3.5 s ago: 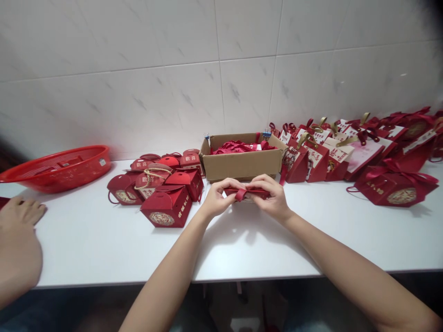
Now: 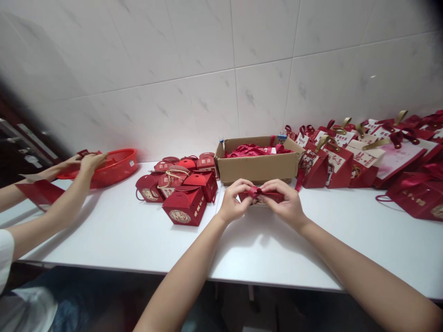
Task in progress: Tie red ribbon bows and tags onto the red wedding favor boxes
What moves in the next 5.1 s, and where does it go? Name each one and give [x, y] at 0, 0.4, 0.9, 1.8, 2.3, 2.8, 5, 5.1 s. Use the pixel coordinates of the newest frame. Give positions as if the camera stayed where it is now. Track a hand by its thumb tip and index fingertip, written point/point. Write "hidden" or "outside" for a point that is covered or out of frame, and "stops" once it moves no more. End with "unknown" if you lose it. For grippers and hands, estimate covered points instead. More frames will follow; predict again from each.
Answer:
red gift pouch with couple illustration: [260, 196] [261, 196] [261, 194] [255, 197] [255, 198] [369, 189] outside outside
left hand: [254, 196]/[257, 196] [256, 195]/[258, 196] [260, 198]/[250, 178] [246, 186]/[249, 179] [243, 182]/[241, 170] [255, 196]/[251, 184] [253, 193]/[247, 177] [253, 193]/[247, 178]
right hand: [261, 196]/[262, 193] [261, 196]/[265, 196] [262, 194]/[265, 192] [255, 198]/[262, 188] [256, 196]/[263, 187] [360, 183]/[389, 180] [440, 165]/[437, 159] outside

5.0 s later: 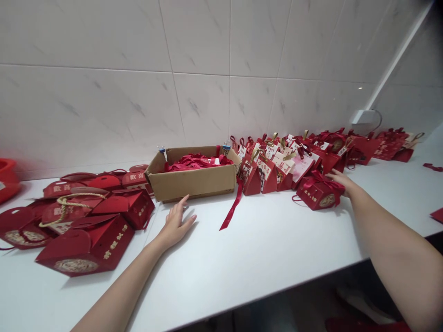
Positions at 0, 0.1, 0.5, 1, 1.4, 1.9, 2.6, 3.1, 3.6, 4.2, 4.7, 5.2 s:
red hexagonal favor box with bow: [320, 192] [320, 192] [317, 193] [276, 209] [275, 208] [310, 194] [308, 201] stops
red favor box with gold lettering and cord handle: [128, 207] [128, 207] [128, 207] [128, 207] [128, 207] [128, 207] [122, 210] [136, 212] [155, 212] [188, 221] [203, 232] [204, 235]
red satin ribbon: [234, 205] [234, 205] [234, 205] [234, 205] [234, 205] [234, 205] [234, 205] [234, 205] [230, 218] [206, 275] [208, 213] [213, 213]
cardboard box of ribbons: [195, 174] [195, 174] [195, 174] [195, 174] [195, 174] [195, 174] [195, 174] [195, 174] [202, 183] [197, 181] stops
red hexagonal favor box with gold emblem: [87, 246] [87, 246] [87, 246] [87, 246] [87, 246] [87, 246] [87, 246] [41, 282] stops
left hand: [194, 214]/[188, 197] [194, 214]/[188, 197] [195, 216]/[190, 198] [195, 221]/[190, 200] [193, 223]/[189, 201] [194, 222]/[186, 199] [153, 209]/[140, 191] [133, 208]/[133, 205] [144, 206]/[146, 209] [175, 227]/[179, 224] [192, 226]/[194, 213] [193, 231]/[198, 221]
right hand: [324, 174]/[322, 170] [328, 172]/[325, 170] [323, 187]/[346, 176] [277, 214]/[286, 193] [271, 210]/[286, 197] [309, 189]/[327, 183] [191, 228]/[182, 227] [207, 216]/[202, 215] [235, 221]/[232, 223] [208, 307]/[211, 300] [213, 200]/[220, 195] [217, 200]/[223, 194]

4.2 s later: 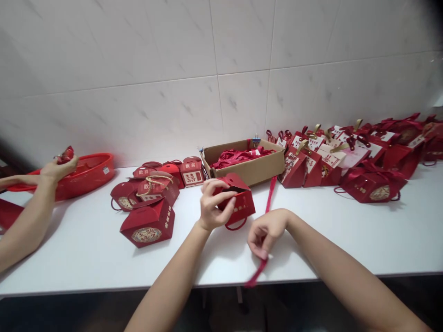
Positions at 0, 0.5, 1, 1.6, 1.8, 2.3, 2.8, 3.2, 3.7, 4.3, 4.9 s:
red favor box with gold lettering and cord handle: [235, 200] [247, 212] [248, 214] stops
red satin ribbon: [266, 235] [262, 189] [266, 190] [264, 199] [264, 199] [262, 201] [262, 202] [259, 204] stops
left hand: [233, 199]/[237, 196] [244, 202]/[244, 191] [245, 205]/[248, 198] [247, 200]/[248, 201] [245, 198]/[245, 201] [243, 195]/[241, 199] [240, 193]/[236, 198] [243, 198]/[240, 202] [242, 203]/[239, 204] [241, 199]/[239, 201] [243, 200]/[241, 200]
right hand: [265, 263]/[265, 261] [263, 180]/[268, 177] [266, 181]/[271, 177] [255, 188]/[260, 184] [253, 189]/[255, 185] [251, 191]/[252, 185] [250, 191]/[251, 186] [249, 192]/[252, 188] stops

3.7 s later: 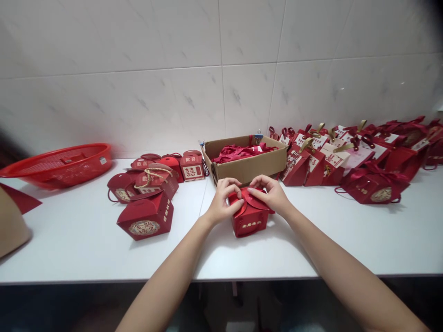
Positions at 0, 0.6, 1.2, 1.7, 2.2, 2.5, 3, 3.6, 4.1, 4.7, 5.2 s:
red satin ribbon: [260, 202] [261, 201] [261, 201] [262, 201] [262, 201] [262, 202] [261, 202] [265, 202] [270, 182] [330, 139] [258, 194]
left hand: [242, 200]/[240, 200] [242, 195]/[240, 197] [244, 196]/[242, 197] [246, 198]/[246, 199] [247, 199]/[247, 199] [246, 196]/[246, 198] [246, 194]/[246, 193] [251, 213]/[249, 187] [251, 210]/[248, 186] [247, 203]/[245, 184] [229, 194]/[225, 178]
right hand: [249, 190]/[252, 188] [251, 187]/[254, 187] [251, 189]/[253, 186] [251, 190]/[253, 186] [251, 191]/[252, 188] [250, 190]/[250, 187] [248, 191]/[247, 193] [252, 186]/[251, 188] [272, 169]/[269, 171] [393, 80]/[398, 85] [243, 186]/[251, 188]

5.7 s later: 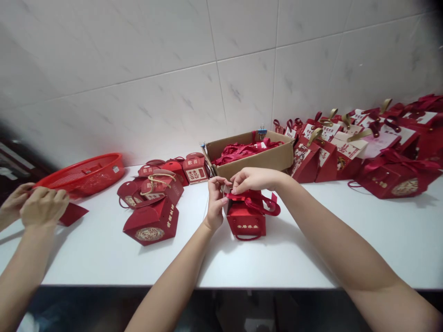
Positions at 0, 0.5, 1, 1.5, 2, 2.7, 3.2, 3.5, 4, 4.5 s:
red satin ribbon: [258, 201] [256, 201] [256, 201] [256, 200] [225, 184] [221, 191] [218, 191] [218, 190] [224, 154] [229, 153]
left hand: [228, 198]/[223, 183] [228, 199]/[223, 183] [224, 187]/[223, 189] [227, 186]/[228, 197] [201, 135]/[204, 149] [162, 137]/[157, 159] [186, 141]/[179, 123] [209, 131]/[174, 95] [236, 145]/[211, 110] [234, 157]/[230, 145]
right hand: [234, 196]/[241, 197] [233, 193]/[240, 195] [231, 194]/[237, 197] [232, 191]/[237, 194] [267, 206]/[250, 187] [277, 156]/[270, 156] [256, 139]/[255, 140] [241, 136]/[244, 140] [237, 133]/[238, 151] [242, 138]/[238, 148]

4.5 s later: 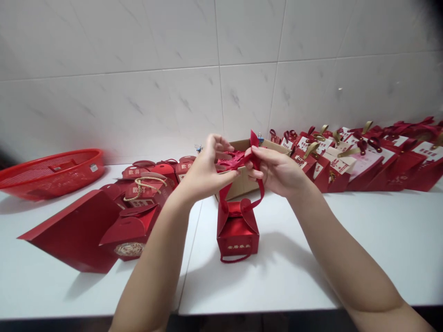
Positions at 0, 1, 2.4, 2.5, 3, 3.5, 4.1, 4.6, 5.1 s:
red favor box with gold lettering and cord handle: [238, 231] [238, 231] [238, 231] [238, 231] [247, 232] [263, 237] [262, 237] stops
red satin ribbon: [241, 164] [233, 164] [242, 218] [242, 218] [251, 216] [266, 213] [265, 216] [262, 218] [263, 207]
left hand: [243, 168]/[238, 154] [206, 162]/[196, 144] [192, 219]/[201, 205] [215, 218]/[217, 207] [231, 223]/[238, 214] [262, 200]/[258, 196] [247, 210]/[236, 208] [246, 216]/[236, 227] [261, 189]/[258, 185]
right hand: [253, 148]/[248, 158] [270, 151]/[257, 157] [290, 206]/[289, 193] [268, 206]/[265, 204] [272, 202]/[268, 211] [269, 208]/[257, 201] [268, 204]/[261, 207] [261, 204]/[261, 211] [258, 210]/[260, 222]

